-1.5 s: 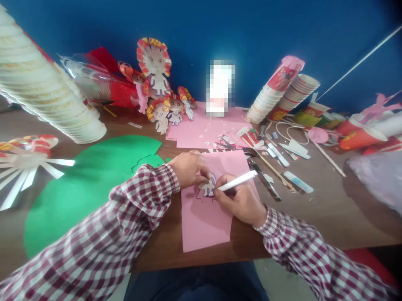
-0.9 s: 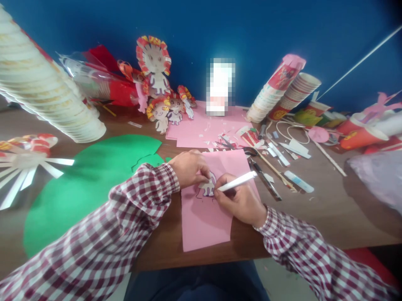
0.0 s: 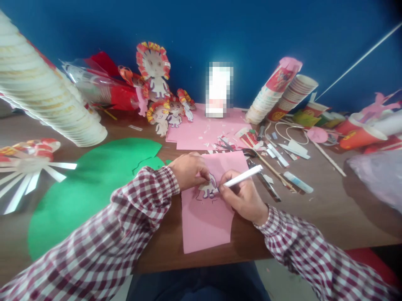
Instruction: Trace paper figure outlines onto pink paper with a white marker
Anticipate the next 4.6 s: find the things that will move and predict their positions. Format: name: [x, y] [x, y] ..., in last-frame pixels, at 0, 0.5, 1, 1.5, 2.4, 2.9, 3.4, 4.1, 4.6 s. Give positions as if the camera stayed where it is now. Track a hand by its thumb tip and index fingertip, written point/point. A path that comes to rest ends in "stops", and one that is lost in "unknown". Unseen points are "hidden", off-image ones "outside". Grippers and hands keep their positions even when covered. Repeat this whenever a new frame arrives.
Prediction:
white marker: [241, 177] [237, 182] [238, 180] [243, 175] [254, 196] [249, 199] [236, 190] [232, 182] [230, 183]
right hand: [220, 188]/[221, 190] [215, 193]/[217, 194] [217, 191]/[218, 192] [223, 185]/[225, 188] [229, 196]/[228, 192] [224, 193]/[225, 194] [215, 190]/[216, 190] [211, 185]/[212, 187] [208, 186]/[209, 188]

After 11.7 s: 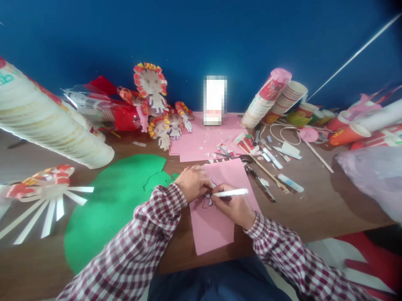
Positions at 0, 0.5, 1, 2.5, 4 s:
white marker: [230, 193] [231, 192] [231, 192] [241, 191] [241, 191]
left hand: [211, 191]/[212, 191] [211, 190]/[213, 191] [212, 190]/[212, 191] [215, 190]/[211, 192] [223, 203]/[217, 193]
right hand: [213, 197]/[214, 197] [213, 195]/[214, 195] [214, 195]/[215, 195] [232, 183]/[226, 177] [236, 181]/[229, 175]

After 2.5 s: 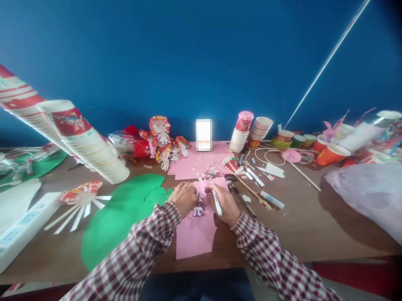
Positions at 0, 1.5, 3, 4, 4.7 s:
white marker: [217, 201] [217, 202] [202, 189] stops
left hand: [199, 203]/[196, 205] [202, 212]/[201, 205] [198, 218]/[197, 204] [199, 218]/[196, 213] [199, 218]/[197, 207]
right hand: [210, 195]/[205, 190] [213, 193]/[208, 189] [193, 195]/[195, 199] stops

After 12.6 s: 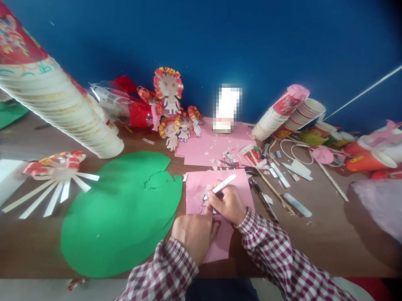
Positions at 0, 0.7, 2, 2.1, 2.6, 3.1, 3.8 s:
white marker: [221, 186] [221, 187] [235, 181] [237, 182] [241, 178] [235, 183] [231, 180]
left hand: [214, 219]/[208, 209] [214, 219]/[207, 211] [215, 219]/[212, 198] [215, 219]/[212, 198] [221, 214]/[216, 200] [224, 217]/[214, 199] [222, 217]/[214, 199]
right hand: [209, 192]/[209, 196] [208, 193]/[208, 197] [221, 181]/[218, 182] [223, 180]/[218, 180] [226, 178]/[223, 176] [220, 185]/[216, 185] [215, 184]/[214, 186]

